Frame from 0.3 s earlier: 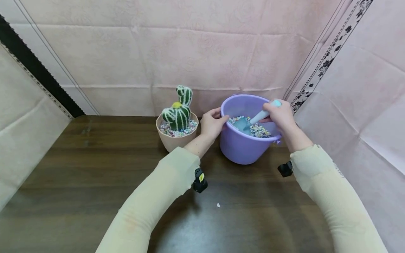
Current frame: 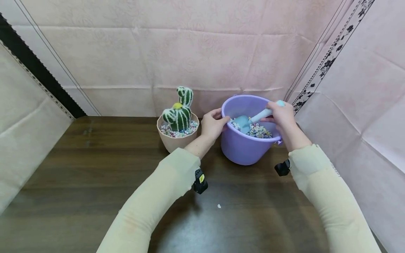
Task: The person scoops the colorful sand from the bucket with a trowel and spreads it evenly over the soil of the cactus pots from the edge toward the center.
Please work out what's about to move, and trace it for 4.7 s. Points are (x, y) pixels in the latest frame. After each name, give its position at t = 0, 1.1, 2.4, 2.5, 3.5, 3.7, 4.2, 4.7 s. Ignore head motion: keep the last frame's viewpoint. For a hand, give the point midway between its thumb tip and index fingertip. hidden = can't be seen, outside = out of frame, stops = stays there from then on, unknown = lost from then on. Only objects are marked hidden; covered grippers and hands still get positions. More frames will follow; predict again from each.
light blue trowel: (254, 119) (264, 110) (268, 109) (268, 108) (250, 106) (244, 107) (233, 107) (226, 108)
left hand: (226, 113) (226, 113) (156, 125) (158, 127) (159, 123) stops
right hand: (267, 107) (285, 101) (289, 102) (289, 102) (270, 99) (263, 100) (252, 98) (242, 96)

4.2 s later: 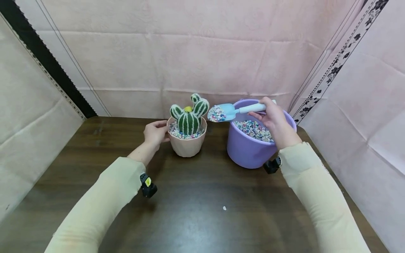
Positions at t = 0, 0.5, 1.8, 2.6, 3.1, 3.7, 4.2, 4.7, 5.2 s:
light blue trowel: (239, 110) (233, 111) (225, 107) (223, 103) (240, 100) (274, 100) (285, 105) (284, 117) (267, 126)
left hand: (167, 123) (167, 122) (167, 122) (167, 122) (162, 117) (201, 121) (227, 120) (232, 116) (233, 116)
right hand: (258, 102) (249, 100) (239, 95) (235, 92) (258, 90) (293, 90) (305, 94) (292, 106) (271, 116)

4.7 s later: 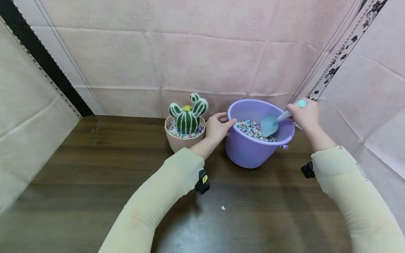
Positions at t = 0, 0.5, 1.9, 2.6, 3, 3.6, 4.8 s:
light blue trowel: (282, 117) (265, 127) (264, 116) (279, 114) (278, 114) (273, 112) (272, 110)
left hand: (231, 116) (232, 116) (231, 116) (231, 116) (226, 122) (184, 127) (164, 123)
right hand: (290, 107) (269, 117) (283, 107) (299, 108) (300, 108) (294, 107) (292, 105)

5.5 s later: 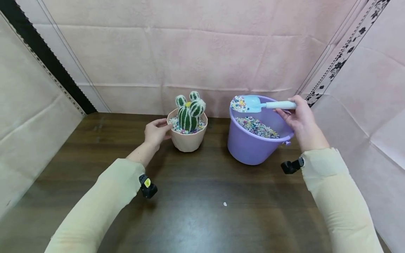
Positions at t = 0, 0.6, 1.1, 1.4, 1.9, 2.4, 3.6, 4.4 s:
light blue trowel: (265, 105) (256, 106) (251, 107) (247, 106) (239, 105) (235, 103) (230, 101) (228, 98)
right hand: (286, 99) (277, 100) (272, 100) (267, 99) (259, 96) (252, 92) (245, 90) (239, 87)

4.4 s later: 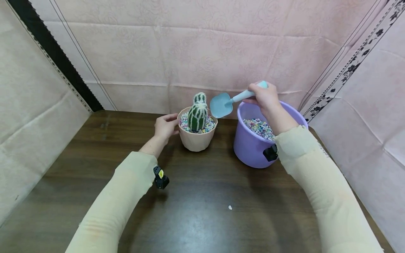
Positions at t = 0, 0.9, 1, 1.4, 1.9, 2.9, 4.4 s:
light blue trowel: (236, 99) (258, 97) (260, 96) (269, 96) (280, 98) (296, 105) (286, 126)
right hand: (248, 89) (277, 86) (280, 86) (290, 86) (303, 87) (319, 93) (298, 112)

